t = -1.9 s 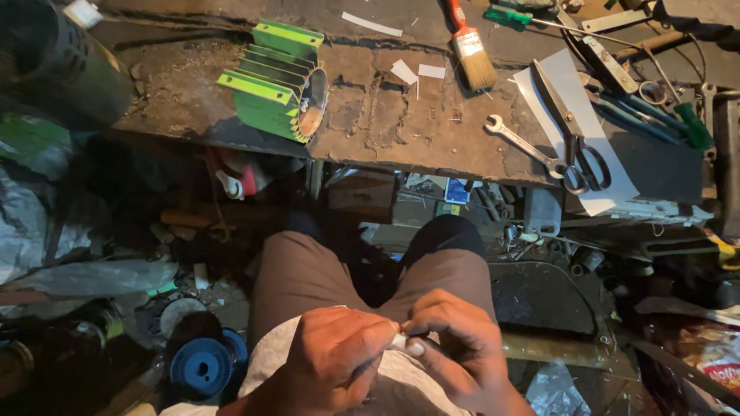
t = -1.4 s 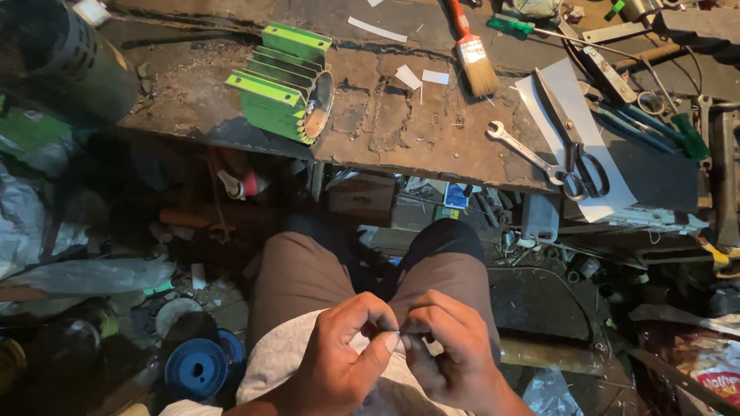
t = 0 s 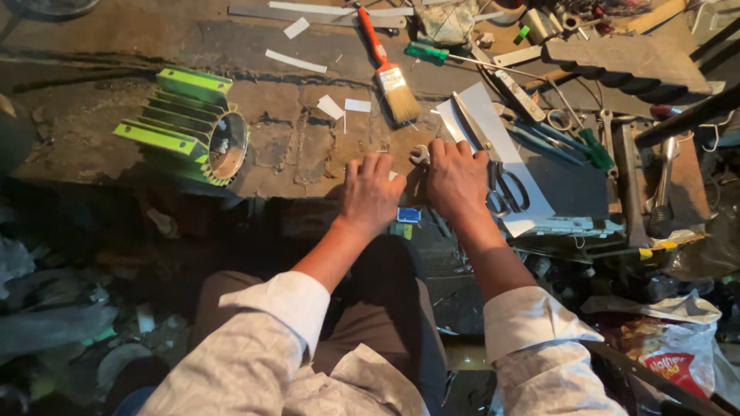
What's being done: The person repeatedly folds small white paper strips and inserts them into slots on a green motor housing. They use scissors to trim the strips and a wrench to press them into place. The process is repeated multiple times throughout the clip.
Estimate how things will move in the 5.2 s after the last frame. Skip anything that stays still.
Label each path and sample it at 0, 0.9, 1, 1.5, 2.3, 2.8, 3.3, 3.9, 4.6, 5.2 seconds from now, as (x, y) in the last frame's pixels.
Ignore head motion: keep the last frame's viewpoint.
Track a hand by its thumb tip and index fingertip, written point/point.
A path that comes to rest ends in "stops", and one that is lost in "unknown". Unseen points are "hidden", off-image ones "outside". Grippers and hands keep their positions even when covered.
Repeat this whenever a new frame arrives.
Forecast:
small folded white paper strip: (393, 176) (397, 175) (396, 174) (399, 173) hidden hidden (386, 325) (355, 330) (354, 346) (352, 372)
silver wrench: (449, 168) (446, 189) (446, 188) (446, 190) (452, 181) (455, 174) stops
left hand: (398, 189)/(396, 185) (402, 214)/(404, 181) (402, 212)/(406, 179) (396, 217)/(400, 178) (404, 186)/(402, 175) (412, 170)/(416, 168) (381, 340)/(383, 334) (347, 329)/(348, 326) (347, 349)/(340, 345) (348, 373)/(342, 368)
right hand: (434, 167)/(434, 156) (417, 177)/(427, 174) (417, 177)/(427, 174) (415, 182)/(426, 179) (412, 170)/(424, 161) (430, 204)/(440, 194) (387, 304)/(384, 297) (381, 313)/(375, 307) (365, 347)/(365, 346) (360, 375)/(362, 365)

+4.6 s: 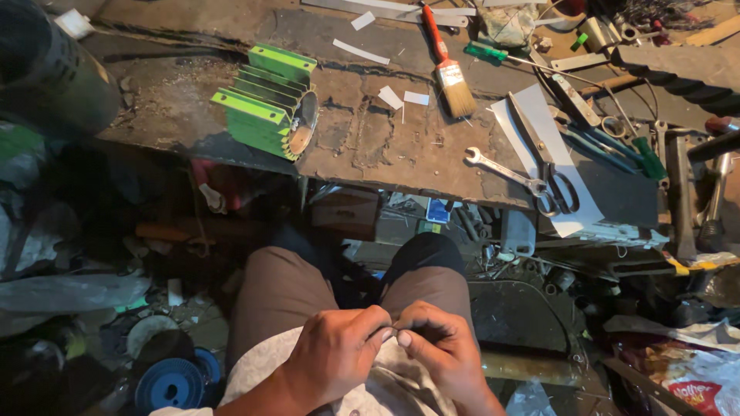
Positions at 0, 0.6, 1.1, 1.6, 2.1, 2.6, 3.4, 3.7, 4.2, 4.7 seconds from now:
small folded white paper strip: (391, 332) (390, 356) (403, 382) (395, 380) (391, 391) (389, 377) (396, 387) (396, 372) hidden hidden
left hand: (386, 333)/(380, 329) (388, 355)/(384, 349) (386, 392)/(390, 377) outside/(380, 393) (379, 415)/(382, 388) outside/(383, 388) (385, 390)/(381, 376) (385, 373)/(384, 368) (441, 192)/(449, 189) (444, 191)/(445, 180)
right hand: (400, 335)/(399, 334) (396, 361)/(398, 352) (408, 387)/(410, 379) outside/(415, 406) (394, 406)/(399, 394) (415, 403)/(419, 393) (403, 383)/(411, 375) (400, 379)/(405, 378) (474, 200)/(476, 192) (470, 172)/(476, 158)

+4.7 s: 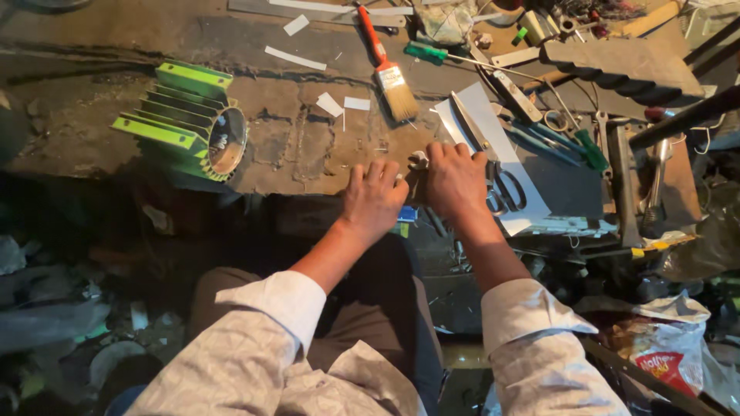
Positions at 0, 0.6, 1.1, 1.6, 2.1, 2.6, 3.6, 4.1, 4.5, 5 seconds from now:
small folded white paper strip: hidden (399, 178) (396, 178) (397, 176) (401, 176) (396, 174) (381, 232) (324, 256) (295, 218) hidden
silver wrench: (451, 173) (455, 190) (453, 190) (447, 188) (450, 190) (448, 186) (446, 172) stops
green finned motor housing: (185, 121) (185, 121) (185, 121) (185, 121) (185, 121) (185, 121) (185, 121) (185, 121) (185, 121) (207, 126)
left hand: (401, 192)/(402, 181) (401, 215)/(404, 182) (402, 211)/(407, 181) (394, 213)/(403, 180) (394, 210)/(402, 178) (395, 200)/(399, 181) (379, 234)/(377, 235) (321, 253)/(319, 255) (240, 110)/(225, 99) (258, 87)/(233, 62)
right hand: (426, 171)/(431, 157) (414, 181)/(429, 177) (414, 179)/(431, 175) (410, 175)/(425, 174) (414, 185)/(426, 181) (407, 174)/(423, 171) (390, 237)/(387, 233) (335, 270)/(328, 247) (302, 227)/(301, 213) (258, 145)/(259, 135)

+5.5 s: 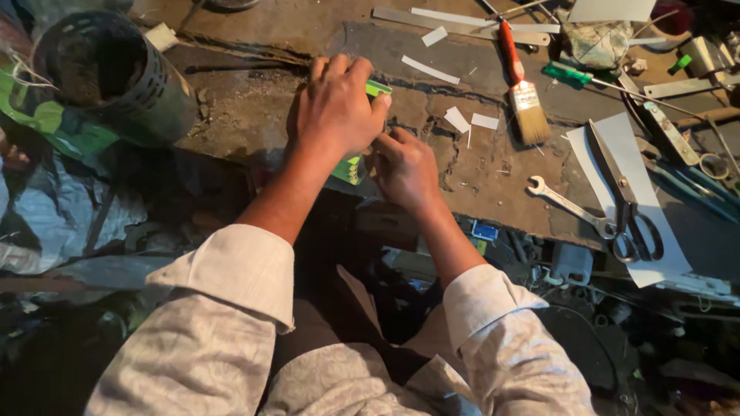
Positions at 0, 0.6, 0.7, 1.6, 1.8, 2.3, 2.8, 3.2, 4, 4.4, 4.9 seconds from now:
green finned motor housing: (346, 131) (348, 130) (348, 130) (350, 132) (349, 130) (346, 131) (347, 131) (344, 132) (341, 131) (331, 128) (313, 124)
left hand: (387, 98)/(367, 71) (390, 100)/(369, 72) (389, 100)/(369, 70) (391, 103)/(370, 72) (390, 103)/(369, 73) (387, 106)/(368, 76) (386, 106)/(366, 75) (384, 107)/(364, 75) (381, 109)/(362, 74) (373, 104)/(353, 69) (322, 77)/(298, 80)
right hand: (376, 154)/(377, 151) (373, 158)/(377, 153) (375, 162)/(375, 155) (386, 160)/(384, 148) (378, 160)/(379, 150) (383, 161)/(381, 145) (383, 146)/(393, 128) (376, 145)/(385, 131) (370, 141)/(379, 124) (378, 151)/(391, 131) (389, 164)/(401, 151)

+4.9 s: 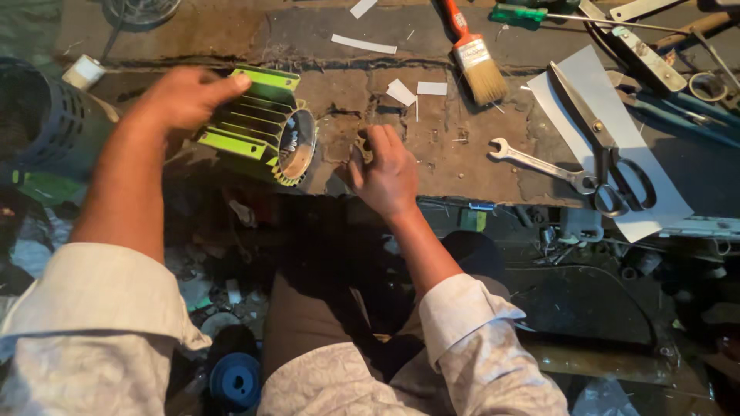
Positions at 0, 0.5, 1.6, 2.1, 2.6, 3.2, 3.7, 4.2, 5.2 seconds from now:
small white paper rectangle: (400, 94) (400, 94) (400, 94) (400, 94) (400, 94) (405, 89) (405, 87) (416, 83) (347, 328)
left hand: (259, 74)/(242, 83) (249, 80)/(265, 108) (295, 299)/(284, 285) (314, 292)/(306, 276) (321, 301)/(313, 285) (327, 308)/(321, 293) (331, 310)/(326, 296) (334, 310)/(329, 295) (371, 279)/(376, 290)
right hand: (354, 151)/(362, 135) (351, 152)/(361, 139) (427, 92)/(436, 85) (440, 83)/(442, 77) (427, 89)/(435, 81) (433, 93)/(441, 87) (428, 90)/(441, 92) (450, 81)/(452, 74) (410, 283)/(415, 271)

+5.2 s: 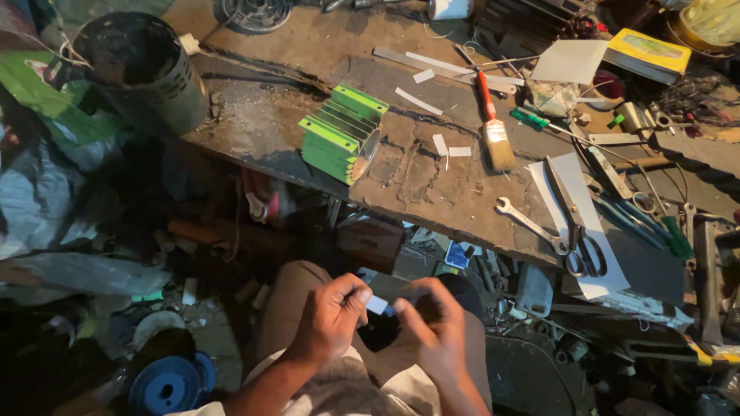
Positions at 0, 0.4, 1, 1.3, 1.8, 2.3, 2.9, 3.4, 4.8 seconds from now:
black-handled scissors: (575, 217) (575, 217) (575, 217) (575, 217) (571, 222) (582, 230) (430, 313) (396, 316) (401, 331)
small white paper rectangle: (376, 305) (378, 306) (378, 318) (348, 317) (348, 317) (351, 322) (367, 263) (380, 262) (381, 282)
left hand: (368, 291)/(368, 304) (370, 302)/(371, 304) (377, 331)/(382, 323) (348, 320)/(350, 318) (344, 320)/(348, 316) (347, 325)/(350, 321) (366, 265)/(372, 262) (378, 262)/(380, 251) (379, 275)/(375, 274)
right hand: (397, 306)/(403, 296) (390, 328)/(398, 290) (394, 324)/(395, 325) (453, 312)/(453, 297) (566, 260)/(574, 242) (573, 259)/(593, 249) (431, 380)/(430, 337) (400, 386)/(388, 337) (393, 381)/(396, 347)

